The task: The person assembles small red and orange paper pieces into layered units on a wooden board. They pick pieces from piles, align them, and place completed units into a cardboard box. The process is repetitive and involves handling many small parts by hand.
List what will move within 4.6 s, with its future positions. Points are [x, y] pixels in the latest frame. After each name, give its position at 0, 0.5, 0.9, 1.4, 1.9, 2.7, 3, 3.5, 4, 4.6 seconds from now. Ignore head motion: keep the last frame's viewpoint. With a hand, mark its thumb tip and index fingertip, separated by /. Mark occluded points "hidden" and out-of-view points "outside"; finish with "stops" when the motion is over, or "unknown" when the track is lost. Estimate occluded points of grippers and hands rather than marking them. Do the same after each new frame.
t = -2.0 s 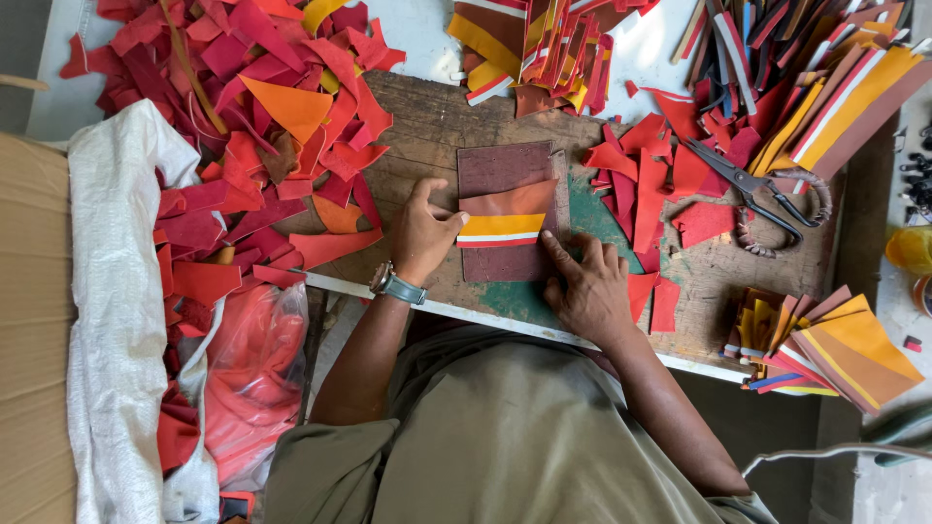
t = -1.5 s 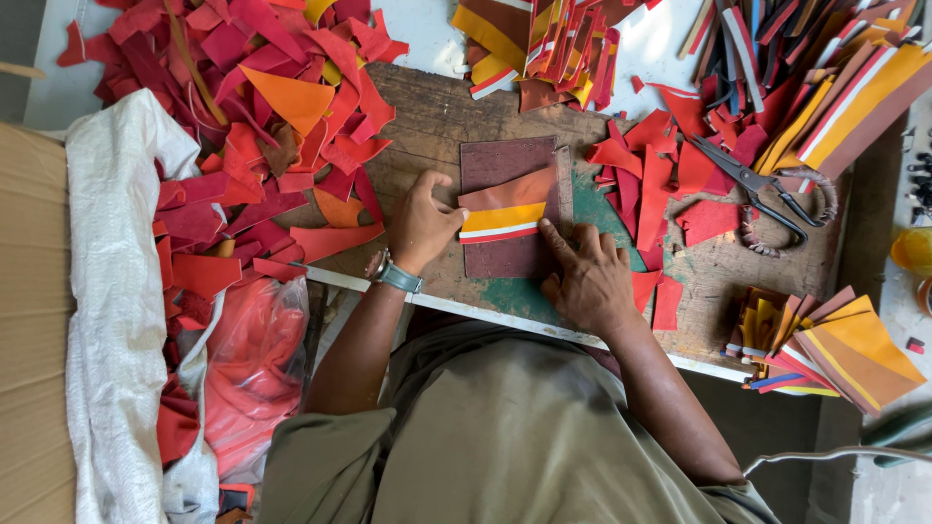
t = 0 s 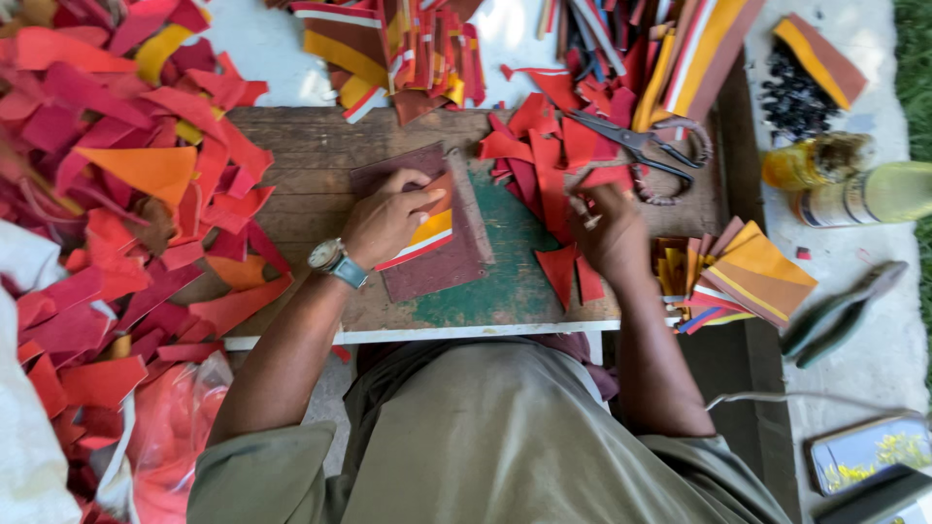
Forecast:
brown, yellow and white striped piece: [422, 229] [382, 235] [371, 235] [405, 220] [404, 220] [399, 217] [405, 216] [388, 227] stops
red tapered scrap: [607, 178] [632, 155] [504, 179] [466, 198] [451, 198] [448, 198] [454, 195] [497, 224] [498, 228] [486, 224]
left hand: [425, 217]/[439, 196] [446, 219]/[438, 188] [434, 227]/[429, 189] [420, 230]/[432, 193] [420, 221]/[430, 189] [445, 227]/[431, 183] [449, 221]/[433, 187] [480, 211]/[466, 176] [492, 196]/[468, 165] [471, 198]/[453, 159]
right hand: [570, 214]/[571, 197] [628, 164]/[643, 131] [530, 171]/[532, 163] [491, 211]/[499, 200] [465, 219]/[471, 199] [468, 215]/[466, 180] [465, 197]/[478, 192] [514, 210]/[502, 206] [508, 213]/[501, 206] [502, 239]/[493, 220]

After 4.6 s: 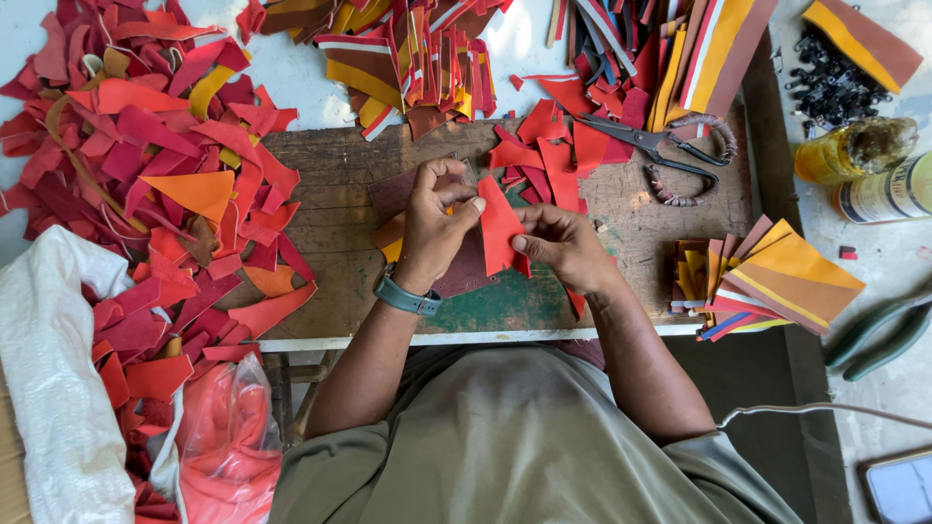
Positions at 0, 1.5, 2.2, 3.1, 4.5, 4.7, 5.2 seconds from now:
red tapered scrap: [498, 227] [496, 245] [293, 230] [275, 236] stops
metal scissors: [654, 144] [654, 144] [654, 144] [680, 99] [676, 120] stops
small curved red scrap: hidden hidden [526, 145] [526, 145] [488, 135] [484, 127] [483, 138]
long red scrap: [561, 172] [561, 172] [561, 172] hidden [627, 119] [614, 127] [614, 127]
crimson pointed scrap: hidden hidden hidden hidden [568, 195] [568, 186] [601, 150]
left hand: [483, 202]/[464, 164] [471, 225]/[467, 196] [314, 225]/[299, 210] [573, 195]/[562, 147] [475, 166]/[463, 148] [471, 157]/[462, 140] [466, 169]/[456, 153]
right hand: [516, 242]/[508, 222] [509, 261]/[498, 236] [617, 199]/[617, 183] [685, 127]/[689, 94] [625, 157]/[658, 109] [575, 213]/[604, 174] [614, 155]/[614, 133]

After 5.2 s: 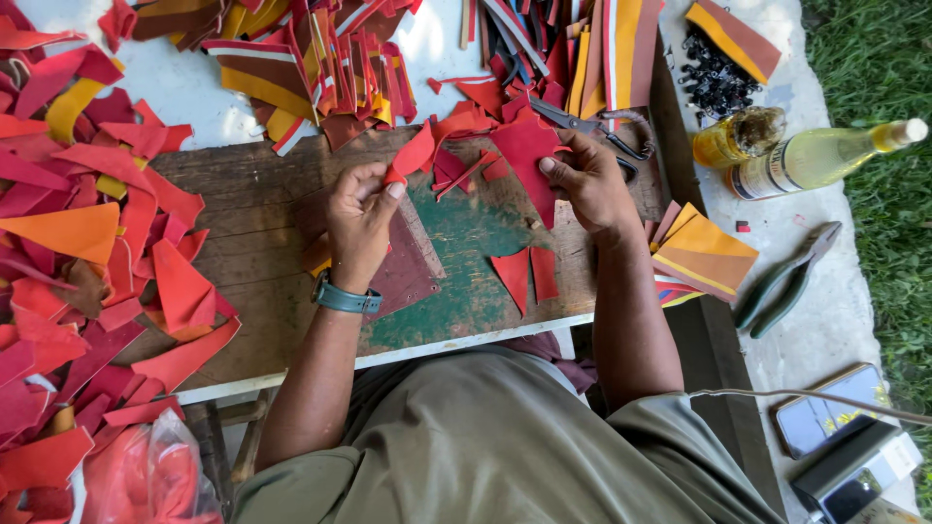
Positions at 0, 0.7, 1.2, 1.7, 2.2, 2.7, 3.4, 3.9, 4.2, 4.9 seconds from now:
brown, yellow and white striped piece: [323, 253] [323, 253] [323, 253] [323, 253] [343, 243] [354, 236] [319, 247] [335, 239] stops
small curved red scrap: [412, 153] [451, 140] [415, 105] [413, 157] [509, 260] hidden hidden hidden hidden hidden
crimson pointed scrap: [529, 157] [555, 191] [572, 192] stops
crimson triangular scrap: hidden [480, 166] [463, 155] [476, 138] [440, 183] [405, 198] [486, 164] [486, 164] [486, 164] hidden
left hand: [398, 186]/[387, 170] [460, 157]/[445, 128] [390, 120]/[370, 104] [384, 173]/[367, 159] [382, 253]/[383, 229] [356, 237]/[352, 201] [289, 314]/[284, 304] outside outside outside
right hand: [541, 161]/[538, 140] [564, 185]/[583, 153] [480, 177]/[491, 153] [478, 162]/[497, 134] [463, 191]/[463, 191] [423, 194]/[433, 170] [511, 160]/[525, 140] [519, 161]/[520, 144] [497, 168]/[499, 154] [485, 177]/[487, 163]

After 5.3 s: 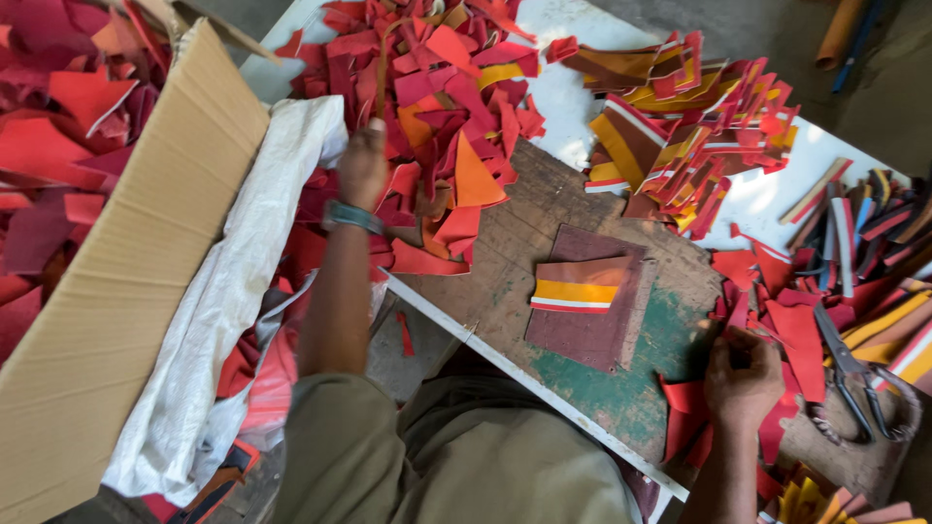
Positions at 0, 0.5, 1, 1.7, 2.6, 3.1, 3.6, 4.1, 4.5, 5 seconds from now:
red four-sided scrap: hidden hidden [385, 151] [512, 225] [553, 249] [552, 225] stops
long tan strip: [382, 80] [382, 80] [382, 80] [382, 80] [382, 80] [393, 87] [403, 92] [405, 118] [426, 81] hidden
bunch of red scraps: hidden hidden hidden hidden hidden [385, 67] [387, 57] [387, 67] [390, 37] [437, 48]
left hand: [378, 122]/[377, 135] [349, 146]/[337, 124] [378, 142]/[370, 136] [513, 206]/[520, 201] [565, 228]/[566, 225] [371, 37]/[303, 24] [389, 65]/[351, 62] [401, 90]/[349, 71] [402, 58]/[371, 10] [415, 52]/[415, 50]

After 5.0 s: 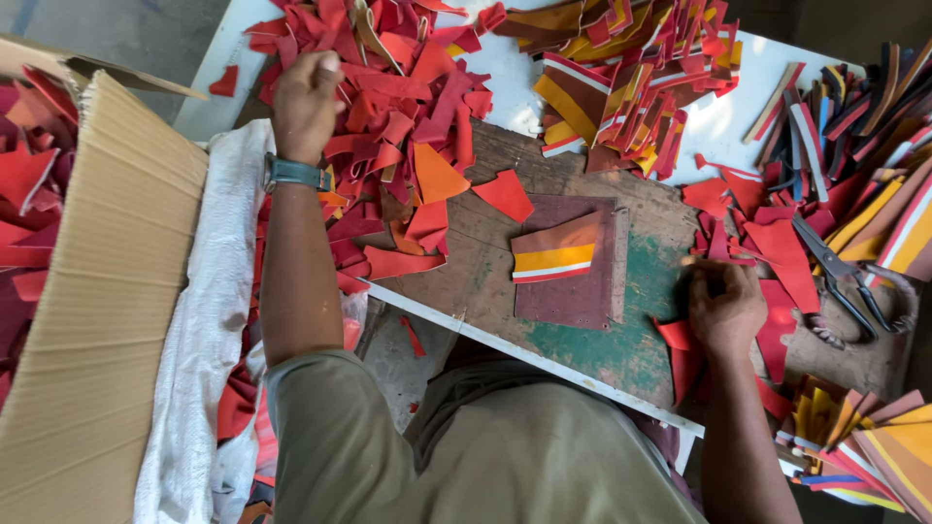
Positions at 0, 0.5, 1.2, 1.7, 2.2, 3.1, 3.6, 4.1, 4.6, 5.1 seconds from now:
brown, yellow and white striped piece: [556, 250] [556, 250] [556, 250] [556, 250] [556, 250] [556, 250] [575, 268] [580, 252] [584, 251] [562, 248]
orange triangular piece: [435, 176] [435, 176] [435, 176] [435, 176] [463, 168] [636, 258] [624, 261] [680, 273] [685, 273] [672, 270]
long tan strip: hidden hidden [381, 85] [395, 86] [412, 125] stops
bunch of red scraps: [357, 51] [376, 40] [365, 27] [390, 48] stops
left hand: [336, 61]/[337, 58] [362, 63]/[324, 50] [369, 63]/[338, 16] [404, 123]/[390, 74] [470, 153]/[466, 138] [621, 230]/[618, 227] [601, 220]/[600, 211] [555, 251]/[554, 237] [558, 250]/[557, 237] [534, 217]/[525, 198]
right hand: [700, 273]/[703, 268] [710, 275]/[714, 267] [703, 271]/[708, 266] [705, 273]/[710, 267] [701, 276]/[705, 270] [659, 277]/[674, 255] [626, 271]/[651, 248] [687, 281]/[716, 257] [699, 288]/[709, 282] [684, 280]/[692, 276]

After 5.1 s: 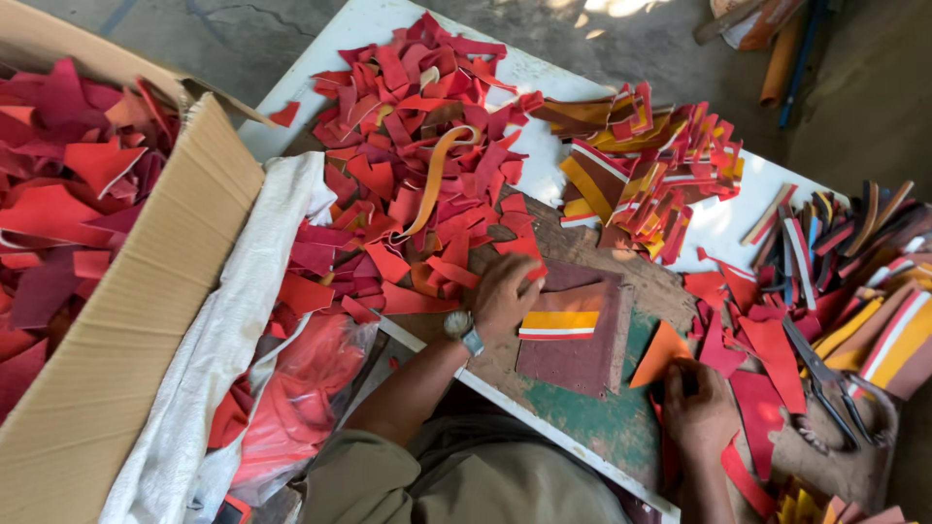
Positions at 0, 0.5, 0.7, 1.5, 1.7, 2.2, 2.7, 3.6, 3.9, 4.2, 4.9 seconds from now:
broad crimson scrap: hidden hidden hidden hidden hidden hidden hidden [458, 129] [465, 149] [455, 160] [449, 209]
bunch of red scraps: [415, 95] [415, 95] [415, 95] [399, 68] [414, 82] [450, 176] stops
left hand: [540, 280]/[534, 261] [509, 170]/[512, 106] [521, 149]/[507, 86] [403, 95]/[393, 65] [419, 130]/[411, 72] [425, 108]/[410, 113] [425, 127]/[405, 124] [442, 100]/[440, 93] [453, 111]/[461, 96] [449, 130]/[455, 118] [585, 313]/[581, 293]

